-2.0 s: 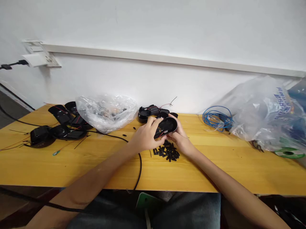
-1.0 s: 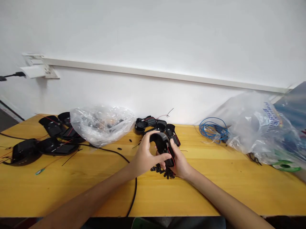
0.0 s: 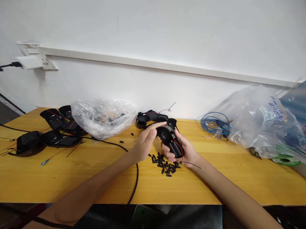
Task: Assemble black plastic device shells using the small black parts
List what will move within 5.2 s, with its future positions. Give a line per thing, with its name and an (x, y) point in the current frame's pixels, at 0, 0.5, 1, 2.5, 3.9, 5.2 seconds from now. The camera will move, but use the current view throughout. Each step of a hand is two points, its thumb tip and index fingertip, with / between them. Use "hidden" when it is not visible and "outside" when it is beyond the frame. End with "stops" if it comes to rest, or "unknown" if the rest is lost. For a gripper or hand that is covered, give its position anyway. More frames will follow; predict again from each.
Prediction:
black plastic shell with wires: (170, 141) (195, 114) (193, 121) (194, 128) stops
black plastic shell with wires: (173, 125) (173, 125) (178, 126) (162, 135) (153, 137) (158, 138)
small black oval part: hidden hidden hidden hidden (166, 147) (166, 139)
left hand: (156, 128)/(166, 124) (176, 133)/(168, 130) (177, 133)/(180, 122) (163, 136)/(162, 134) (158, 127)/(157, 135) (165, 138)/(158, 130)
right hand: (175, 128)/(162, 141) (194, 117)/(195, 118) (190, 122)/(194, 120) (167, 136)/(163, 130) (166, 144)/(166, 145) (167, 139)/(168, 138)

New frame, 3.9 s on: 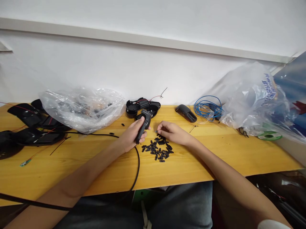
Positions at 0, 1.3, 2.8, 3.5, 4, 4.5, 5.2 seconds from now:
black plastic shell with wires: (143, 126) (148, 127) (151, 137) (156, 134) (153, 132) (154, 134) (156, 139)
small black oval part: (158, 135) (157, 127) hidden hidden hidden hidden hidden
left hand: (147, 115)/(147, 124) (156, 126)/(149, 119) (157, 137)/(157, 123) (155, 144)/(157, 124) (149, 139)/(152, 124) (150, 143)/(153, 124) (152, 149)/(155, 135)
right hand: (158, 132)/(158, 133) (157, 127)/(159, 126) (156, 141)/(150, 128) (157, 149)/(158, 125) (158, 145)/(161, 120) (157, 145)/(158, 122) (156, 152)/(164, 129)

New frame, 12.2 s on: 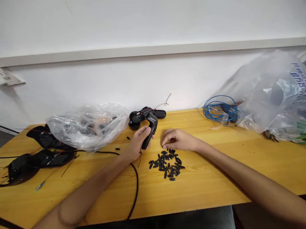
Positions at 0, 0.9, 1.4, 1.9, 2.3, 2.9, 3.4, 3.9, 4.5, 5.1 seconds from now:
black plastic shell with wires: (150, 130) (145, 134) (147, 133) (144, 132) (146, 133) (147, 133) (150, 135) stops
small black oval part: hidden hidden hidden hidden (159, 149) (161, 137) (162, 134) (159, 133) (158, 132) (155, 134)
left hand: (152, 126)/(151, 134) (149, 127)/(151, 133) (152, 128)/(151, 129) (147, 125)/(148, 129) (151, 127)/(150, 130) (152, 128)/(152, 132) (155, 130)/(154, 130) (154, 130)/(152, 129) (154, 132)/(149, 127) (154, 132)/(149, 128)
right hand: (163, 148)/(162, 149) (155, 130)/(158, 127) (157, 132)/(157, 130) (164, 144)/(159, 142) (158, 150)/(157, 150) (160, 140)/(157, 140) (157, 136)/(158, 129) (157, 137)/(161, 131) (158, 135)/(159, 132) (156, 135)/(158, 133)

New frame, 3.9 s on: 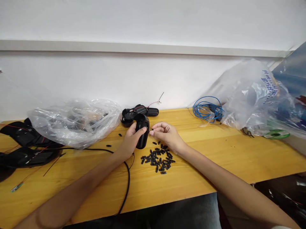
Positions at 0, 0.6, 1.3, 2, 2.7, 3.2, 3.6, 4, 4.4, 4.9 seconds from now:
black plastic shell with wires: (142, 131) (144, 131) (143, 132) (144, 135) (148, 132) (147, 138) (148, 139) (151, 138) stops
left hand: (147, 127)/(145, 126) (147, 129)/(142, 124) (147, 129)/(141, 125) (148, 132)/(151, 122) (150, 140)/(149, 127) (147, 149)/(146, 132) (147, 150)/(148, 133) (149, 146)/(147, 141) (148, 146)/(146, 142) (149, 146)/(149, 140)
right hand: (149, 133)/(153, 128) (150, 130)/(152, 129) (148, 131)/(151, 130) (146, 136)/(151, 123) (149, 139)/(153, 122) (153, 152)/(159, 124) (153, 151)/(155, 129) (154, 144)/(158, 129) (152, 145)/(155, 126) (153, 143)/(157, 129)

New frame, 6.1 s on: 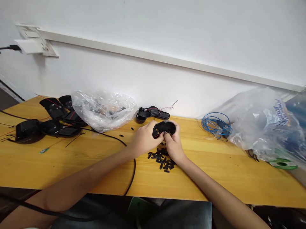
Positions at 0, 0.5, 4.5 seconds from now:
left hand: (160, 133)/(158, 128) (161, 133)/(162, 123) unknown
right hand: (165, 133)/(168, 122) (166, 132)/(170, 118) (151, 136)/(155, 128)

